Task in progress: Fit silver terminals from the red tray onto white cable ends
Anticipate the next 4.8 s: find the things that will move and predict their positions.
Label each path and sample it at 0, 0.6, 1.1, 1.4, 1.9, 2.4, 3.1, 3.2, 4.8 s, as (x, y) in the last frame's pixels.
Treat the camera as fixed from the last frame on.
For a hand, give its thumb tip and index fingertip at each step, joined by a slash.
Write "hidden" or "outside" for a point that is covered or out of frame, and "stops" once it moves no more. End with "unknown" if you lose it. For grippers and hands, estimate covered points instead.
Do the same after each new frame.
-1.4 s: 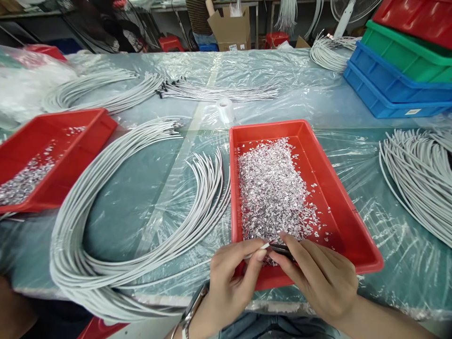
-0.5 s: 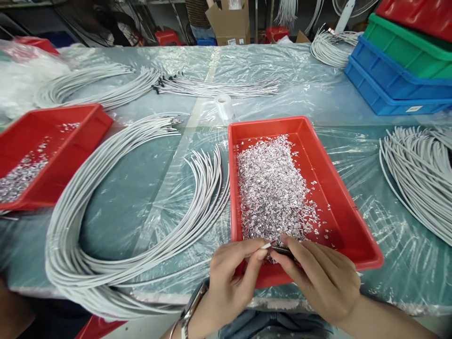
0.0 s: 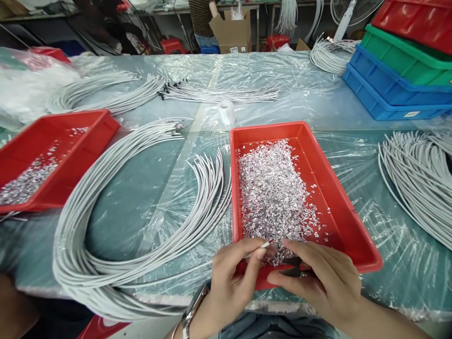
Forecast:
small dark thread snips: (292, 268) (281, 288) (294, 294) (294, 300) (306, 270) (303, 257) (304, 251) (303, 250) (313, 247)
white cable: (171, 277) (167, 285) (165, 288) (167, 284) (168, 287) (169, 282) (174, 279) (174, 278) (180, 281)
left hand: (260, 250)/(269, 246) (264, 250)/(273, 249) (265, 251)/(275, 254) (262, 249)/(272, 255) (266, 255)/(273, 256) (269, 259)/(275, 262) (269, 260)/(277, 263) (270, 261)/(278, 263) outside
right hand: (281, 269)/(287, 245) (283, 266)/(271, 249) (295, 273)/(273, 263) (294, 283)/(277, 273) (279, 266)/(274, 263) (273, 265)/(282, 269) (275, 271)/(287, 268) (274, 272)/(286, 267) (286, 254)/(288, 254)

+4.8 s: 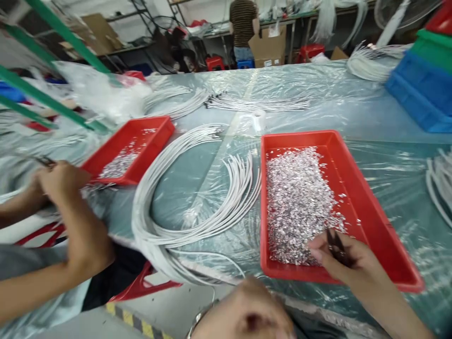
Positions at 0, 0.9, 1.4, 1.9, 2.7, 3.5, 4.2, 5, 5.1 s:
small dark thread snips: (337, 248) (342, 260) (338, 263) (337, 264) (379, 256) (358, 239) (356, 241) (363, 249) (362, 248)
white cable: hidden hidden (214, 327) (188, 256) (233, 250) (241, 237) (246, 235) (252, 232) (252, 231)
right hand: (309, 248)/(310, 250) (314, 259)/(311, 255) (312, 258)/(308, 261) (313, 259)/(310, 266) (365, 239)/(335, 241) (339, 242)/(333, 231) (339, 245)/(332, 233) (339, 249)/(334, 229) (337, 249)/(335, 227)

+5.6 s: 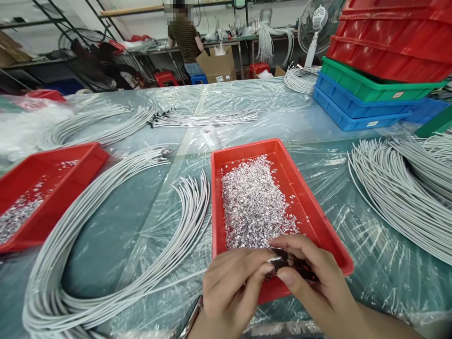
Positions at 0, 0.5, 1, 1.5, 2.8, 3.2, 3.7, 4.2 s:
small dark thread snips: (292, 263) (306, 260) (309, 250) (311, 248) (312, 250) (312, 252) (312, 243) (310, 243)
white cable: (172, 283) (167, 287) (176, 281) (182, 279) (184, 280) (186, 279) (188, 278) (190, 277)
left hand: (263, 262)/(275, 260) (270, 258)/(277, 257) (273, 262)/(280, 259) (271, 262)/(282, 253) (277, 255)/(288, 253) (276, 254)/(291, 247) (275, 253)/(283, 262) (274, 252)/(281, 271)
right hand: (276, 273)/(270, 246) (278, 267)/(284, 254) (281, 260)/(283, 260) (282, 260)/(286, 260) (285, 252)/(284, 255) (283, 249)/(282, 254) stops

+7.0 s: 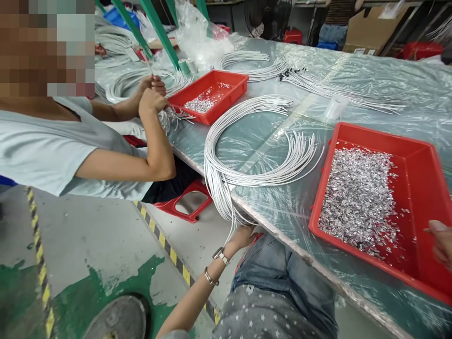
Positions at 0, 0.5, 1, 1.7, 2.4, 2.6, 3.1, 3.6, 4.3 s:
small dark thread snips: hidden hidden outside outside outside (444, 224) (429, 223) (419, 219) (418, 220)
white cable: hidden (234, 231) (248, 220) (244, 172) (281, 172) (303, 176) (314, 175) (319, 174) (323, 174)
left hand: (263, 231)/(264, 225) (269, 217)/(270, 213) (267, 249)/(270, 257) (284, 182)/(275, 189) (383, 154)/(364, 171) (404, 178)/(385, 195) (388, 208)/(406, 214) (388, 209)/(408, 218) (384, 211)/(410, 214)

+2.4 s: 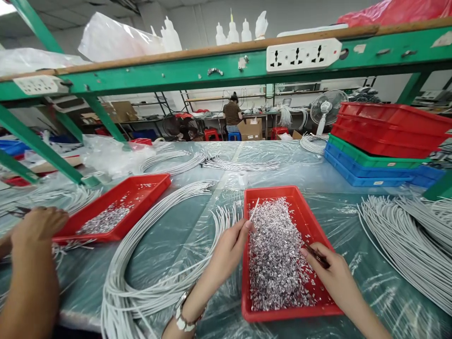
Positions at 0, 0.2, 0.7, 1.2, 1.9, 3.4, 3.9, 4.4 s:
small dark thread snips: (318, 256) (304, 250) (292, 259) (288, 260) (287, 262) (297, 264) (303, 261) (305, 259)
white cable: (180, 285) (200, 278) (213, 267) (217, 263) (219, 262) (221, 259) (223, 261) (224, 263)
left hand: (250, 224)/(254, 235) (266, 235)/(271, 248) (274, 260)/(283, 258) (275, 261)/(285, 262) (273, 264)/(282, 259) (273, 261)/(280, 257) (278, 260)/(283, 258) (283, 266)/(292, 267)
right hand: (303, 252)/(310, 264) (293, 249)/(296, 255) (283, 263)/(282, 259) (279, 262)/(278, 259) (277, 266)/(275, 255) (284, 269)/(283, 256) (284, 264)/(285, 263) (285, 264)/(293, 271)

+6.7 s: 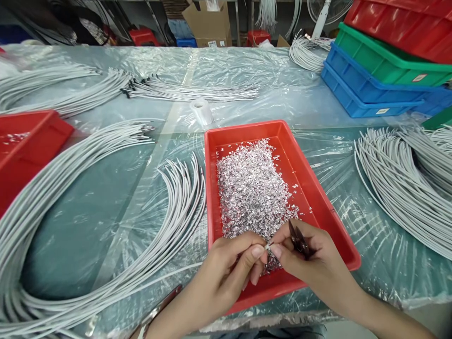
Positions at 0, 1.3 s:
small dark thread snips: (299, 241) (301, 224)
white cable: (162, 278) (153, 294)
left hand: (261, 246)/(260, 279) (267, 258)/(271, 275)
right hand: (270, 247)/(277, 259) (276, 227)/(281, 229)

